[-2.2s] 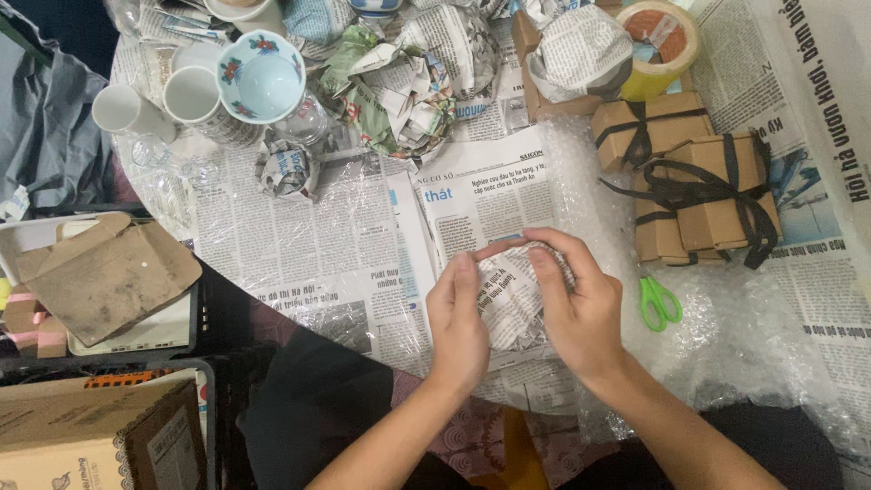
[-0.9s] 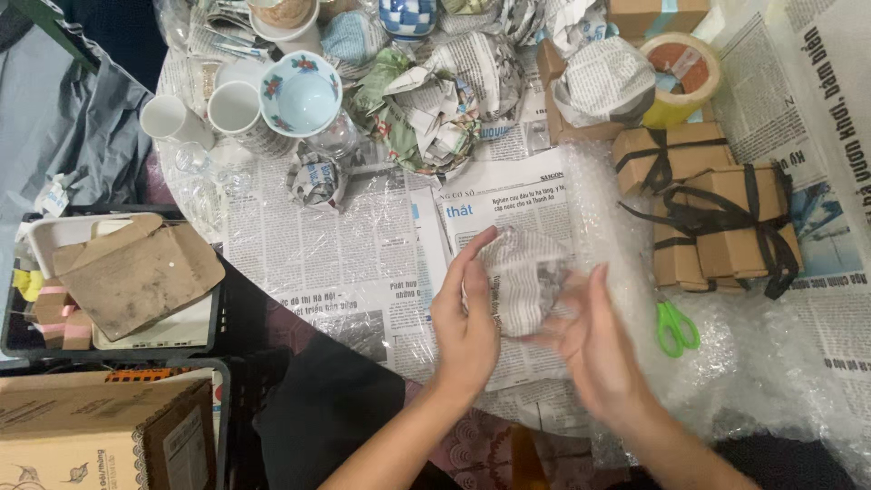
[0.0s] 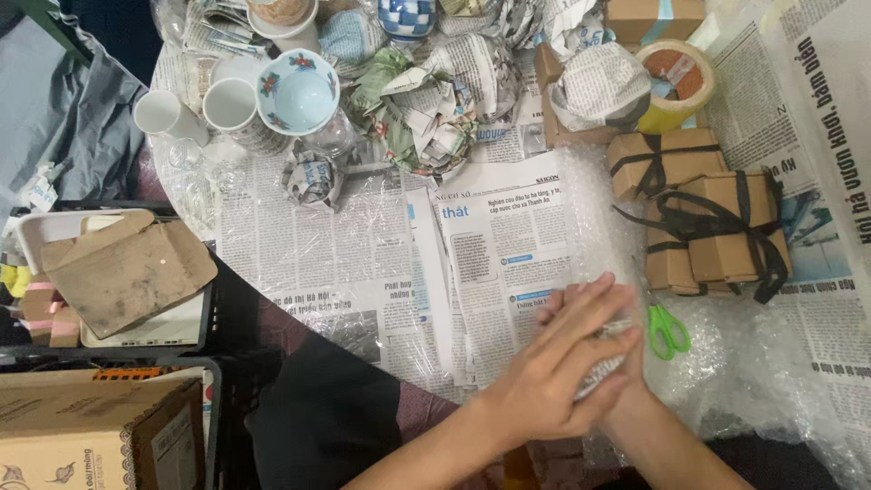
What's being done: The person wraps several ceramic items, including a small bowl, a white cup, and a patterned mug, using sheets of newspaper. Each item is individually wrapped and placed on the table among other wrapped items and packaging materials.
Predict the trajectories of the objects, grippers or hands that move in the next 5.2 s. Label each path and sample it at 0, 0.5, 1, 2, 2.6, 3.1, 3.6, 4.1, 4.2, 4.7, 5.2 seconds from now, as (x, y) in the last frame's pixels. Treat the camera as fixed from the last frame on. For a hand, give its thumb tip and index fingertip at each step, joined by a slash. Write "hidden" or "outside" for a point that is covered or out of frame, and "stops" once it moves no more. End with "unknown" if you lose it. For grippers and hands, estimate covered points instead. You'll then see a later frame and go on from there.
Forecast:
newspaper-wrapped small bowl: (602, 361) (590, 326) (605, 365) (621, 256) (576, 8) (585, 15) (572, 6) stops
newspaper sheet with blue headline: (506, 259) (506, 259) (506, 259) (506, 259) (506, 259) (506, 259) (506, 259) (506, 259) (506, 259) (501, 257) (468, 285)
left hand: (626, 378)/(635, 335) (573, 335)/(594, 297) (624, 373)/(635, 326) (603, 243)/(613, 208) outside (564, 22)/outside (365, 218)/(358, 208) (449, 281)/(434, 268) (456, 273)/(441, 261) (389, 238)/(370, 223) (252, 180)/(202, 174)
right hand: (619, 283)/(573, 300) (621, 274)/(587, 281) (608, 281)/(573, 286) (682, 193)/(631, 227) (596, 223)/(560, 224) (557, 239)/(539, 219) (507, 289)/(498, 266) (465, 333)/(501, 254) (457, 337)/(494, 257) (494, 321)/(493, 302) (490, 320)/(506, 321)

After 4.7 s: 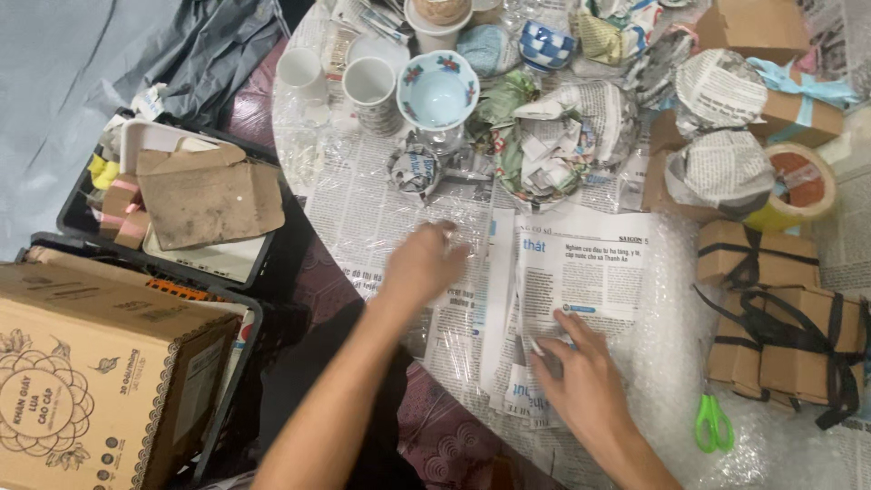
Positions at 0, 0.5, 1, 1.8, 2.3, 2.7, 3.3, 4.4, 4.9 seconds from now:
newspaper sheet with blue headline: (578, 306) (543, 323) (575, 320) (628, 337) (623, 349) (611, 346) (588, 342) (634, 350) (744, 360)
small clear glass: (343, 139) (324, 143) (333, 165) (599, 321) (610, 323) hidden hidden hidden hidden
left hand: (465, 248)/(448, 228) (349, 150)/(305, 129) (359, 161)/(350, 160) (608, 350)/(604, 315) (604, 354)/(609, 313) (570, 354)/(591, 313) (571, 362)/(579, 317) (598, 351)/(614, 317) (589, 315)/(605, 313)
right hand: (539, 362)/(541, 342) (540, 361)/(554, 367) (576, 347)/(559, 329) (679, 382)/(667, 381) (597, 386)/(604, 311) (568, 423)/(652, 324) (589, 389)/(647, 316) (596, 380)/(595, 358) (649, 363)/(626, 322)

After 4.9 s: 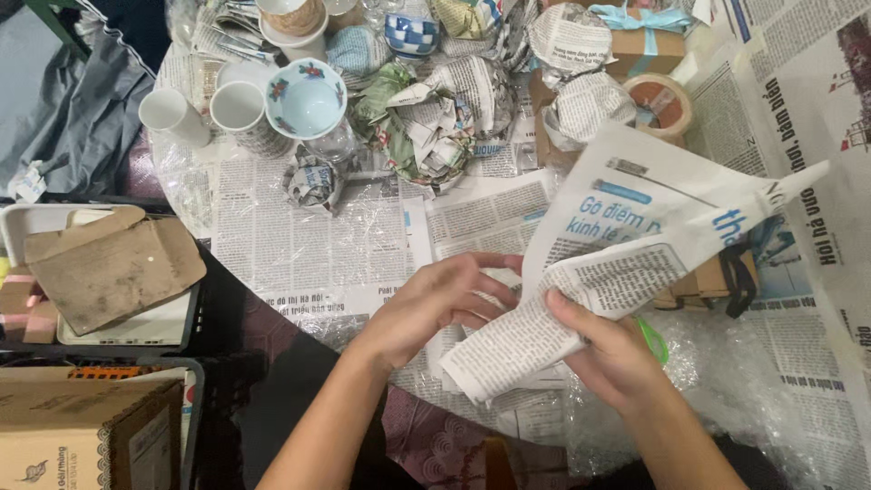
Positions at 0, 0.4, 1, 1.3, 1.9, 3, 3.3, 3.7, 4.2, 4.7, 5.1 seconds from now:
newspaper sheet with blue headline: (612, 265) (581, 274) (540, 291) (539, 281) (540, 291) (554, 323) (560, 313) (557, 319) (543, 322) (527, 323) (536, 323)
left hand: (482, 268)/(510, 263) (523, 336)/(515, 275) (511, 333)/(519, 301) (504, 325)/(512, 303) (511, 346)/(511, 329) (527, 371)/(538, 363) (534, 378)/(530, 365) (546, 377)/(545, 359) (547, 379)/(537, 337) (536, 383)/(543, 353) (538, 372)/(542, 306)
right hand: (554, 296)/(534, 267) (533, 304)/(520, 286) (511, 310)/(495, 298) (528, 318)/(517, 302) (512, 325)/(513, 319) (534, 337)/(518, 303) (519, 321)/(526, 312) (531, 313)/(535, 284) (516, 324)/(525, 295) (500, 331)/(503, 315) (517, 348)/(504, 322)

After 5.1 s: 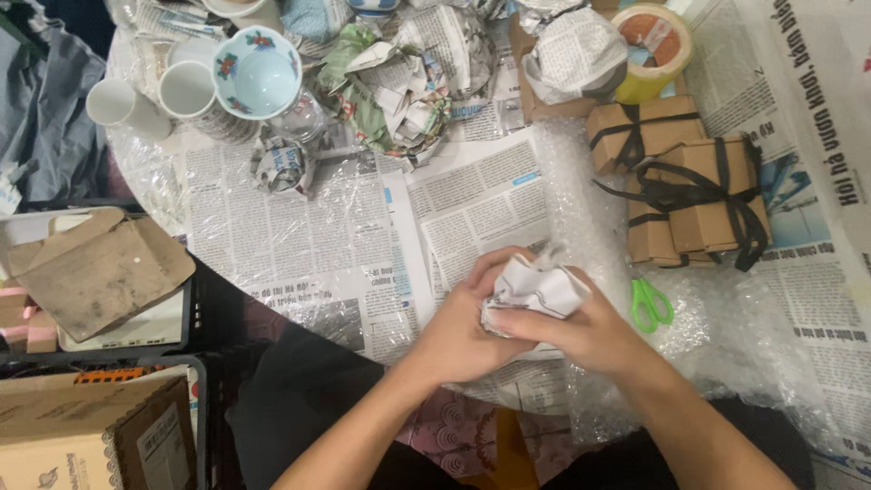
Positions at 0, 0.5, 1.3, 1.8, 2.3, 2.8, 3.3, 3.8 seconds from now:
newspaper sheet with blue headline: (528, 293) (522, 301) (490, 317) (513, 302) (495, 320) (495, 315) (500, 316) (495, 307)
left hand: (533, 345)/(534, 273) (533, 337)/(535, 320) (521, 349)/(521, 338) (529, 344)/(528, 317) (524, 355)/(526, 336) (503, 342)/(517, 315) (520, 331)/(531, 297) (505, 329)/(520, 290)
right hand: (507, 322)/(493, 295) (512, 308)/(513, 264) (495, 351)/(496, 316) (529, 307)/(531, 267) (508, 359)/(510, 326) (484, 351)/(493, 322) (488, 346)/(504, 311) (491, 337)/(491, 310)

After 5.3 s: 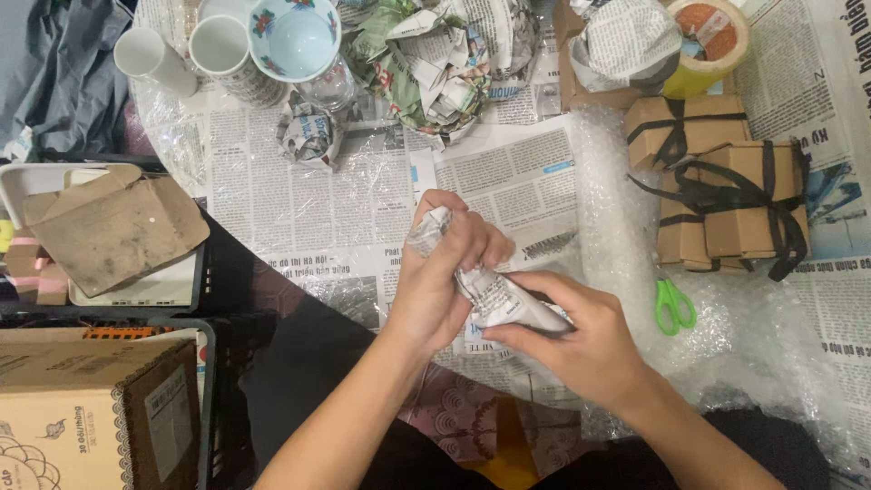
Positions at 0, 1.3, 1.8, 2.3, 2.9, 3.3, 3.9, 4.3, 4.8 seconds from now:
newspaper sheet with blue headline: (487, 283) (566, 341) (555, 274) (570, 276) (514, 290) (502, 290) (519, 269) (540, 286) (543, 322)
left hand: (457, 216)/(460, 213) (555, 351)/(557, 295) (503, 278)/(510, 268) (543, 297)/(537, 240) (514, 292)/(532, 245) (498, 260)/(516, 225) (492, 227)/(498, 225) (513, 240)/(507, 255) (566, 383)/(556, 343)
right hand: (493, 341)/(504, 278) (538, 332)/(524, 313) (637, 304)/(563, 264) (553, 280)/(555, 260) (542, 312)/(525, 262) (496, 362)/(507, 253) (568, 274)/(533, 256) (557, 257)/(539, 270) (518, 309)/(539, 306)

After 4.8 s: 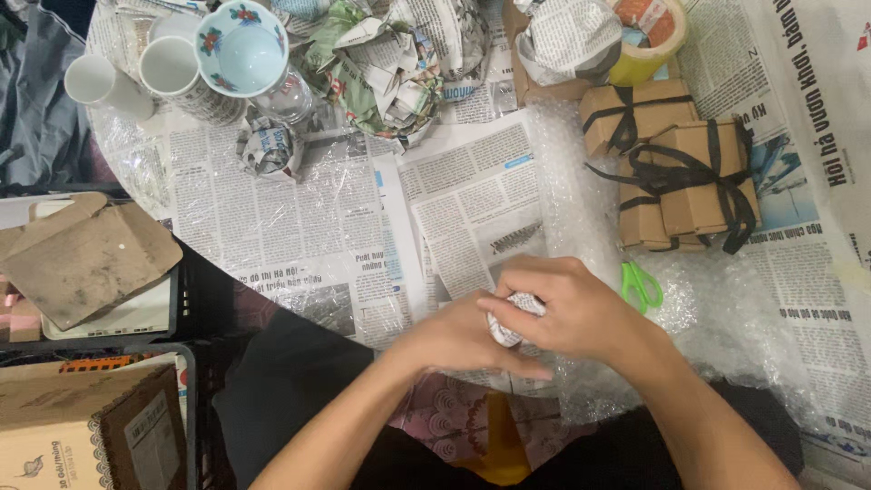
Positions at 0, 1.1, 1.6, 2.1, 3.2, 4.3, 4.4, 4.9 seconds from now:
newspaper sheet with blue headline: (514, 318) (524, 292) (524, 306) (523, 323) (544, 290) outside outside outside
left hand: (540, 376)/(531, 338) (552, 346)/(537, 279) (548, 349)/(533, 285) (536, 326)/(532, 312) (509, 296)/(527, 259) (519, 230)/(516, 174) (514, 229)/(516, 180) (507, 227)/(512, 181)
right hand: (488, 307)/(508, 303) (483, 307)/(486, 282) (481, 321)/(482, 303) (478, 328)/(485, 310) (500, 287)/(524, 264) outside outside outside

